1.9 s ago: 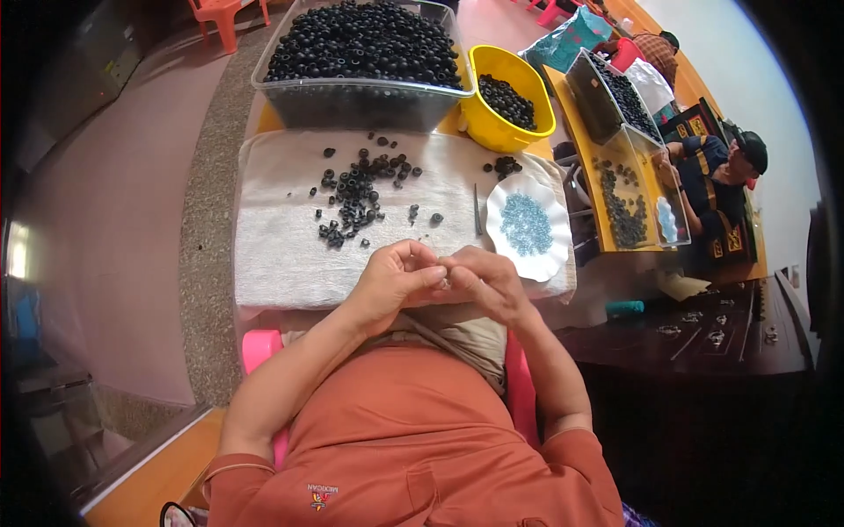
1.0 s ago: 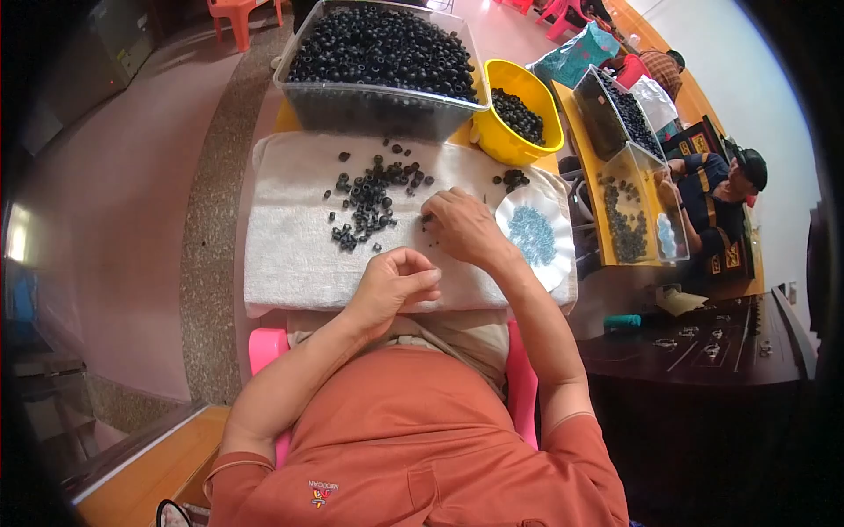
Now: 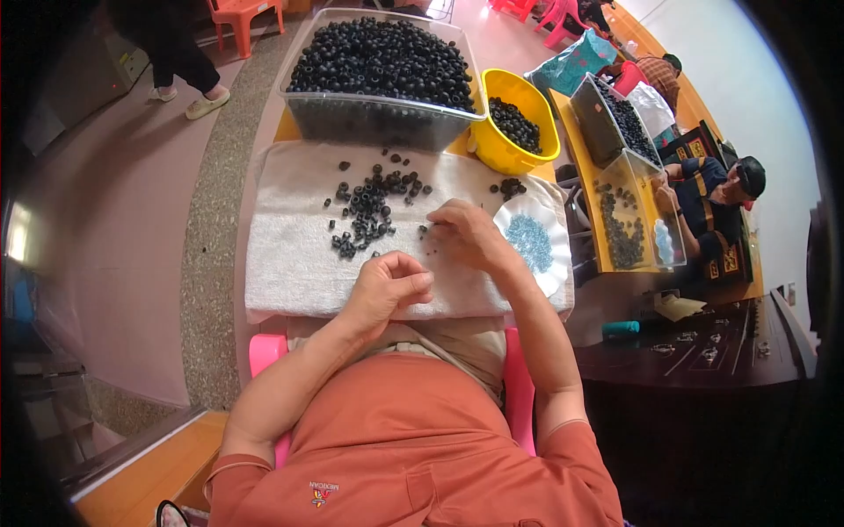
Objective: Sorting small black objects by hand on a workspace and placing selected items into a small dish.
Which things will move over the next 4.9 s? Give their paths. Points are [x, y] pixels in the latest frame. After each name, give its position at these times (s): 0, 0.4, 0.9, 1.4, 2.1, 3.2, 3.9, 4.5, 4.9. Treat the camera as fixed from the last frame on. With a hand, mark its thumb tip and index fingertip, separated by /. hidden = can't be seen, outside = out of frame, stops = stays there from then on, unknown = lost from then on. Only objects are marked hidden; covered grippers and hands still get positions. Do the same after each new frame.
left hand: [428, 276]/[422, 274] [426, 275]/[421, 273] [423, 269]/[418, 267] [426, 270]/[421, 268] [426, 271]/[422, 267] [429, 275]/[427, 268] [426, 268]/[421, 266] [422, 264]/[416, 258] [422, 262]/[415, 260]
right hand: [440, 231]/[435, 220] [448, 226]/[448, 220] [447, 250]/[449, 248] [445, 255]/[442, 251] [444, 259]/[444, 254] [437, 273]/[439, 269] [438, 275]/[434, 261] [426, 274]/[432, 252] [427, 272]/[431, 251]

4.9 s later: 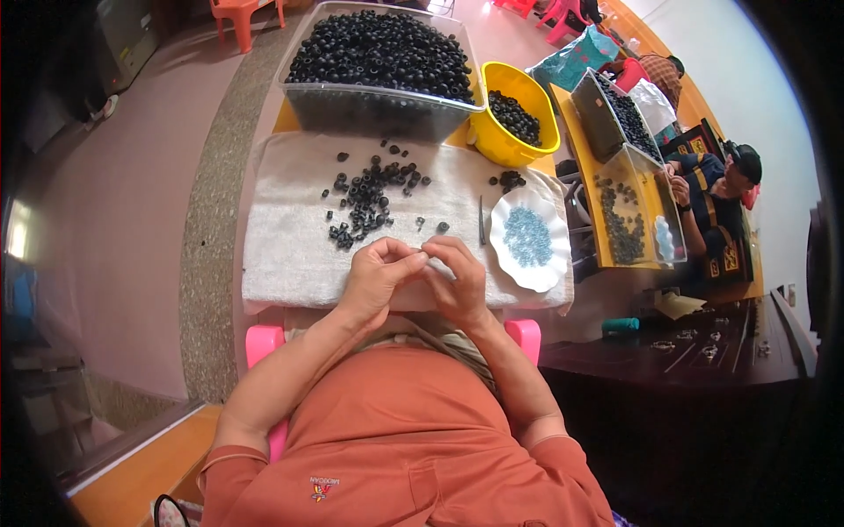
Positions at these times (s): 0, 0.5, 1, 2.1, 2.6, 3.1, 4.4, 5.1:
small black cap: [436, 252] [445, 245] [453, 240] hidden hidden hidden hidden hidden
small black cap: hidden hidden hidden hidden hidden [418, 191] [427, 258] hidden
right hand: [425, 267]/[429, 246] [425, 268]/[429, 248] [449, 250]/[455, 229] [524, 131]/[532, 118] [423, 204]/[418, 187] [423, 198]/[420, 184] [427, 269]/[428, 254] [425, 278]/[428, 260]

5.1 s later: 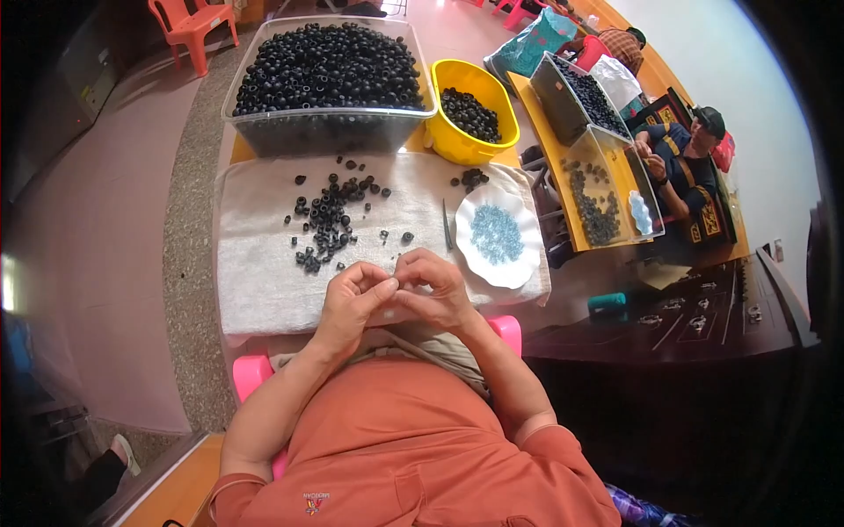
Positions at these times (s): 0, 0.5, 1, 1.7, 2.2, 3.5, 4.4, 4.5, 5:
tiny translucent blue piece: hidden hidden hidden hidden [489, 252] [402, 283] hidden hidden hidden
left hand: [394, 283]/[389, 278] [392, 278]/[385, 279] [386, 284]/[378, 280] [391, 288]/[393, 282] [393, 287]/[393, 284] [403, 292]/[397, 285] [408, 302]/[400, 292] [407, 302]/[400, 292] [401, 293]/[398, 286]
right hand: [395, 296]/[395, 278] [393, 301]/[390, 281] [390, 294]/[390, 274] [493, 259]/[492, 246] [488, 255]/[490, 251] [415, 285]/[409, 288] stops

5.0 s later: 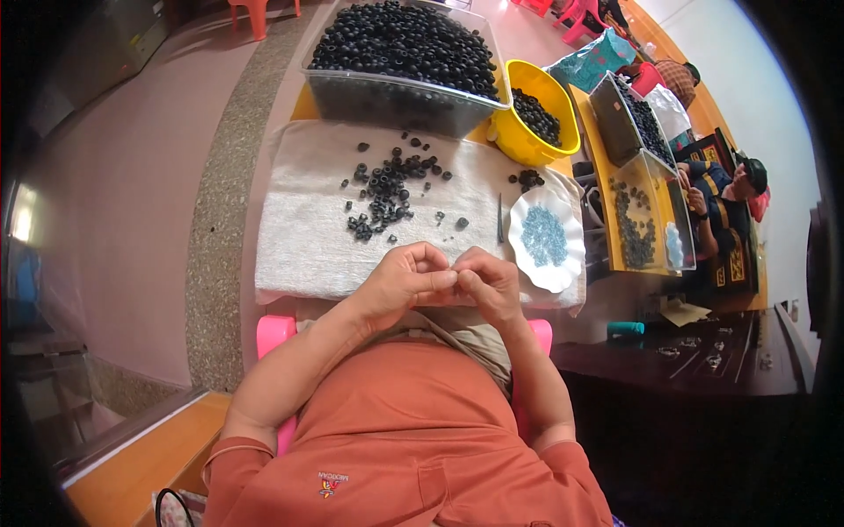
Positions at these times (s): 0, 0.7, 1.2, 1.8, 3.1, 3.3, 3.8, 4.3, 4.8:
left hand: [451, 274]/[447, 268] [453, 282]/[450, 275] [451, 269]/[445, 266] [445, 259]/[446, 254] [434, 242]/[434, 240] unknown
right hand: [460, 273]/[454, 275] [462, 281]/[456, 282] [454, 283]/[456, 263] [439, 190]/[439, 187] [453, 221]/[444, 212] [453, 225]/[443, 216] [446, 239]/[446, 232] [450, 248]/[451, 240] [451, 249]/[451, 245]

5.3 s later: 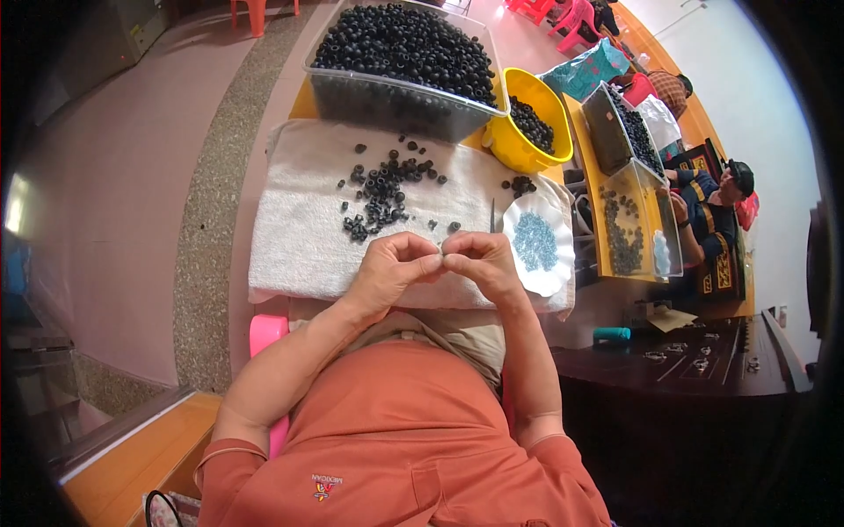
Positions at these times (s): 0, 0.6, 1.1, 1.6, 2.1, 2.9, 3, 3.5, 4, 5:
small black cap: [441, 254] [443, 261] hidden hidden hidden [450, 257] [450, 257] [457, 254] [470, 249] hidden
right hand: [445, 261]/[444, 256] [447, 266]/[448, 266] [446, 271]/[444, 262] [437, 276]/[441, 254] [434, 271]/[442, 255] [445, 267]/[453, 251] [445, 266]/[454, 250] [447, 260]/[464, 244] [457, 256]/[474, 242] [517, 157]/[522, 151]

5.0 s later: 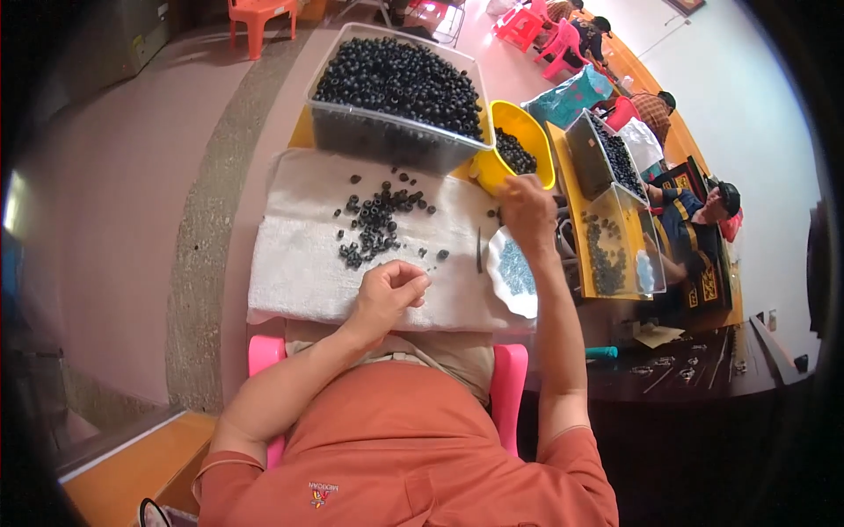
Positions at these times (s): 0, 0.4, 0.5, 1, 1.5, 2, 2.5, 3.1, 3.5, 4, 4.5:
small black cap: [431, 209] [431, 209] [431, 211] [434, 231] [424, 253] [424, 275] [441, 263] [444, 254] stops
left hand: [426, 280]/[425, 280] [427, 283]/[425, 281] [427, 283]/[426, 282] [426, 280]/[425, 280] [413, 265]/[417, 262] [415, 268]/[420, 272] [414, 265]/[418, 262] [424, 279]/[421, 270] [429, 280]/[425, 278] stops
right hand: [502, 190]/[506, 184] [432, 220]/[437, 206] [426, 216]/[430, 202] [429, 233]/[429, 220] [428, 263]/[429, 247] [421, 283]/[427, 268] [439, 272]/[436, 251] [423, 290]/[424, 277] [434, 290]/[433, 280] stops

